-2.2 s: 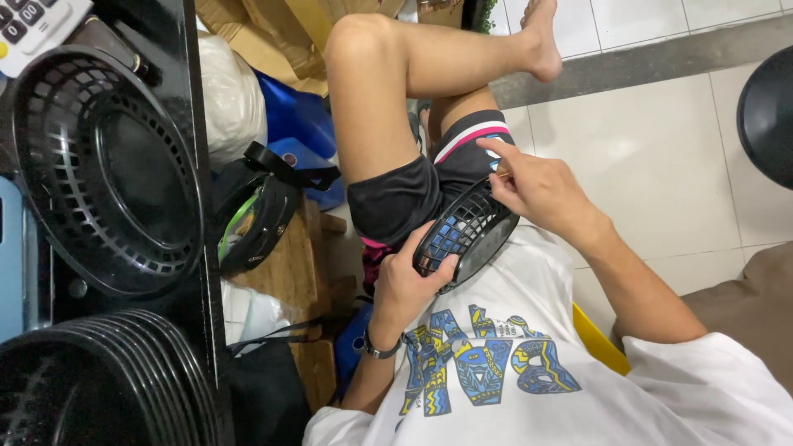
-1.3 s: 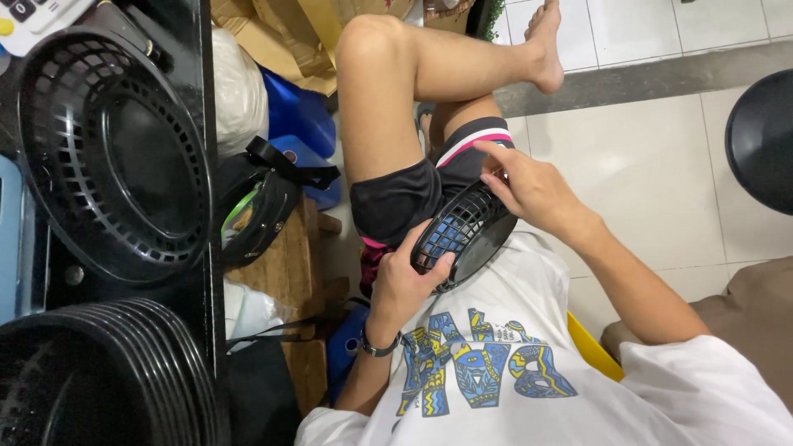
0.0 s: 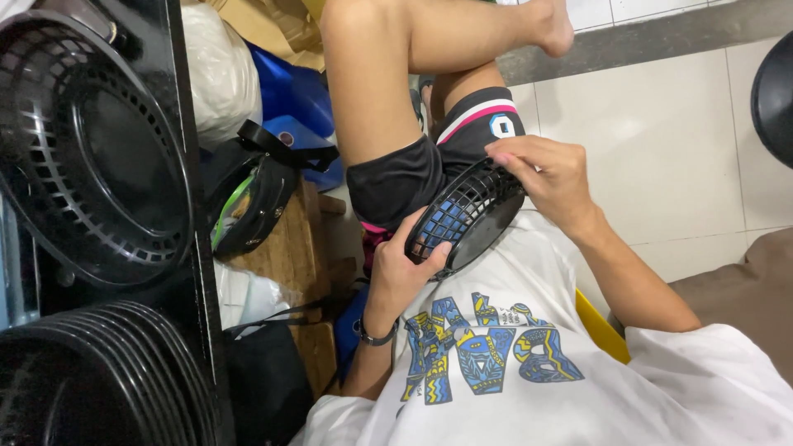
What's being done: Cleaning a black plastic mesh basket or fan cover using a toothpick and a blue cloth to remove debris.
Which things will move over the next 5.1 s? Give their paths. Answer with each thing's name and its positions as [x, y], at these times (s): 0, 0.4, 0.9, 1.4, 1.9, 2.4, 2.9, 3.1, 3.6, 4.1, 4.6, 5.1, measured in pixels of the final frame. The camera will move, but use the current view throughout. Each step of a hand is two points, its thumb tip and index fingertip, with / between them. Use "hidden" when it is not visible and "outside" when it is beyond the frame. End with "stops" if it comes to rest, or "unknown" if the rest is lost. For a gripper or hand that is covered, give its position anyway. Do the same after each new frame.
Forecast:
black oval plastic mesh basket: [468, 218] [469, 219] [471, 219] [472, 221] [471, 221] [458, 218] [459, 233] [470, 232] stops
wooden toothpick: hidden hidden hidden hidden hidden [504, 161] [496, 184] [496, 191] [488, 194] [485, 187] [505, 174] [490, 184]
left hand: [448, 245]/[432, 206] [451, 246]/[435, 206] [452, 246]/[437, 205] [453, 247]/[438, 207] [453, 247]/[439, 206] [422, 248]/[419, 211] [439, 255]/[424, 192] [467, 237]/[447, 200] [461, 237]/[441, 199] stops
right hand: [492, 152]/[489, 155] [497, 148]/[495, 155] [496, 145]/[496, 158] [493, 148]/[498, 160] [499, 146]/[501, 158] [510, 144]/[502, 156] [480, 174]/[483, 183] [480, 181]/[482, 188] [469, 182]/[471, 192] [472, 178]/[473, 190] [487, 170]/[488, 176] [482, 176]/[487, 180]

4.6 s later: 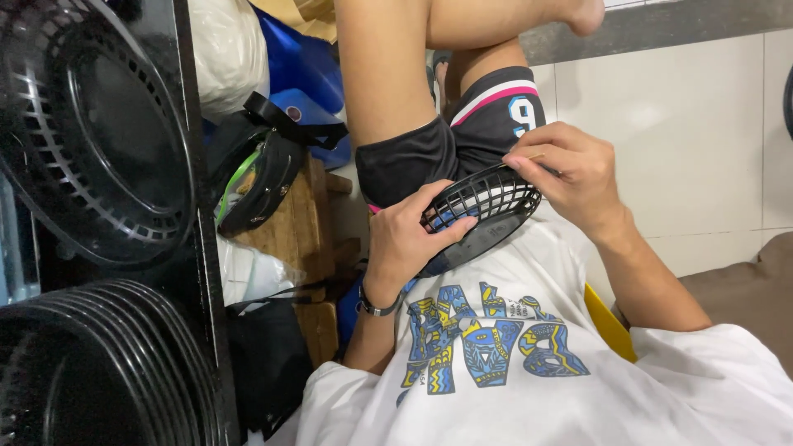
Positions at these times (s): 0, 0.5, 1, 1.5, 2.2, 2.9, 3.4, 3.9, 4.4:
black oval plastic mesh basket: [480, 217] [480, 220] [477, 216] [455, 214] [452, 215] [450, 218] [451, 220] [450, 226] [446, 229]
wooden toothpick: [525, 161] [508, 171] [521, 160] [535, 162] [525, 164] [527, 165] [523, 166] [516, 179] [519, 185]
left hand: [473, 221]/[454, 183] [476, 219]/[455, 181] [467, 220]/[448, 182] [439, 219]/[418, 187] [432, 221]/[413, 191] [433, 226]/[412, 191] [432, 228]/[412, 196] [434, 238]/[413, 206] [431, 246]/[406, 213]
right hand: [506, 156]/[507, 163] [500, 162]/[505, 167] [506, 153]/[510, 161] [515, 146]/[516, 154] [516, 155]/[513, 158] [514, 157]/[510, 161] [511, 156]/[508, 161] [503, 170]/[499, 173] [509, 176]/[504, 181]

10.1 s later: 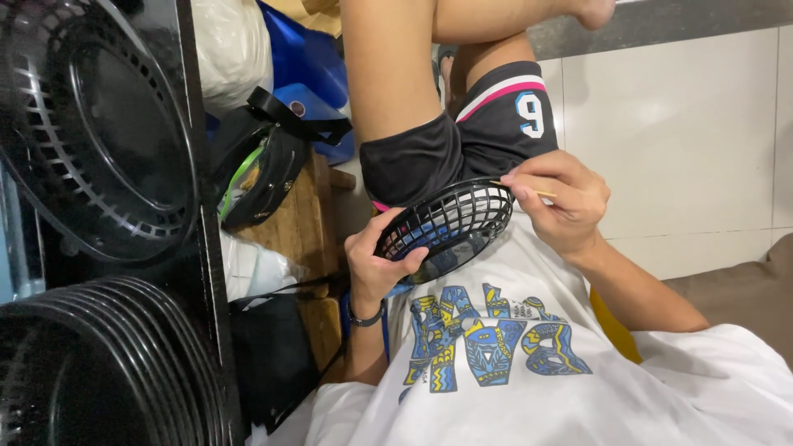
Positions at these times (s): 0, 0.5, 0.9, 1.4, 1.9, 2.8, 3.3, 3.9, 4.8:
black oval plastic mesh basket: [445, 229] [445, 228] [444, 231] [442, 228] [472, 216] [458, 209] stops
wooden toothpick: [524, 188] [522, 189] [521, 193] [520, 187] [539, 173] [478, 221] [479, 229] stops
left hand: [426, 242]/[404, 207] [426, 242]/[405, 208] [426, 242]/[405, 208] [423, 246]/[398, 213] [416, 254]/[421, 220] [461, 247]/[458, 234] [471, 251]/[466, 241] [475, 256]/[471, 249] [479, 255]/[471, 246]
right hand: [515, 177]/[508, 181] [514, 180]/[507, 183] [511, 182]/[506, 184] [513, 179]/[504, 181] [516, 174]/[508, 165] [468, 213]/[458, 212] [469, 221]/[461, 221] [468, 221]/[461, 224] [472, 226]/[464, 228]

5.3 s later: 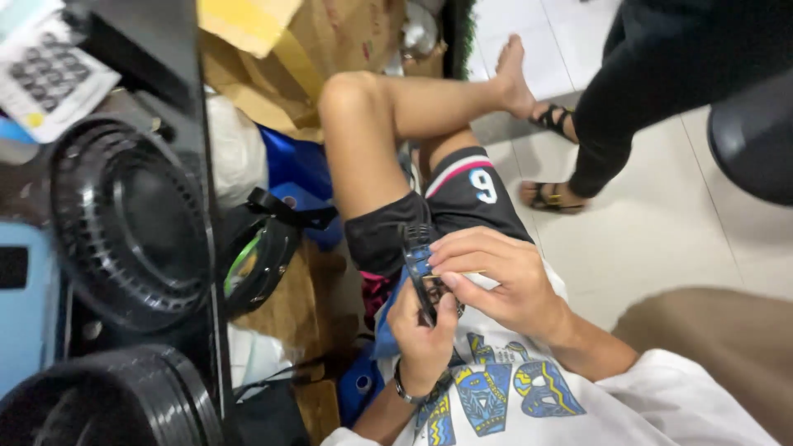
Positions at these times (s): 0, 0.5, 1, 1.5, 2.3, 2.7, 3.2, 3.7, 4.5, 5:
black oval plastic mesh basket: [425, 269] [424, 267] [429, 268] [441, 282] [439, 285] [439, 284] [434, 279] [433, 280] [436, 283] [437, 274]
wooden toothpick: [454, 274] [439, 276] [443, 274] [460, 278] [461, 273] [462, 271] [452, 275] [452, 268] [458, 257] [457, 233]
left hand: [447, 293]/[443, 292] [450, 286]/[444, 290] [453, 293]/[447, 299] [448, 310]/[425, 320] [446, 309]/[421, 320] [447, 310]/[426, 318] [439, 305]/[421, 315] stops
right hand: [442, 275]/[436, 276] [436, 272]/[431, 274] [438, 268]/[435, 272] [447, 276]/[443, 275] [450, 274]/[444, 274] [451, 273]/[444, 272] [442, 270]/[434, 266] [444, 260]/[436, 258] [443, 249]/[443, 251] [445, 233]/[447, 237]

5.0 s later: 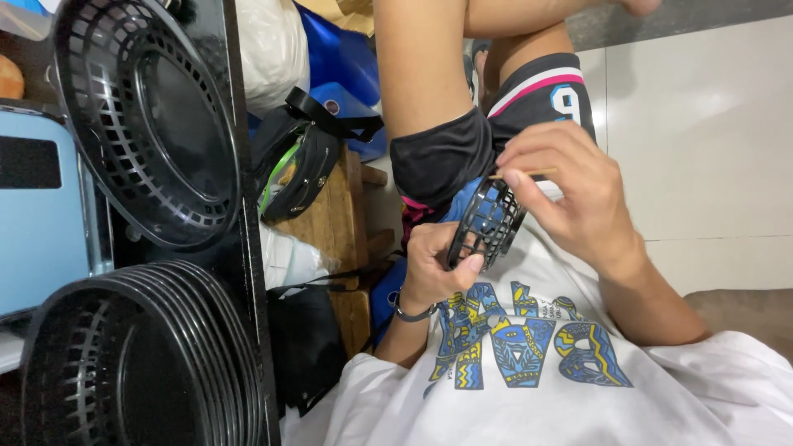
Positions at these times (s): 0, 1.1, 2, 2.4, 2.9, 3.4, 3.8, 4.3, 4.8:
black oval plastic mesh basket: [488, 221] [491, 236] [466, 199] [454, 196] [460, 198] [463, 198] [455, 175] [575, 119] [573, 102]
wooden toothpick: [523, 173] [526, 200] [501, 148] [480, 141] [499, 146] [493, 144] [642, 65] outside outside
left hand: [482, 254]/[469, 259] [485, 263]/[469, 263] [398, 215]/[407, 204] [365, 205]/[400, 186] [376, 202]/[411, 187] [383, 204]/[423, 197] [409, 236]/[412, 228] [584, 195]/[607, 169] [575, 179]/[596, 166]
right hand: [507, 172]/[508, 177] [511, 194]/[503, 204] [491, 145]/[486, 147] [469, 135]/[468, 140] [488, 138]/[488, 146] [483, 137]/[479, 145] [632, 56]/[620, 73] [791, 72]/[778, 97] outside

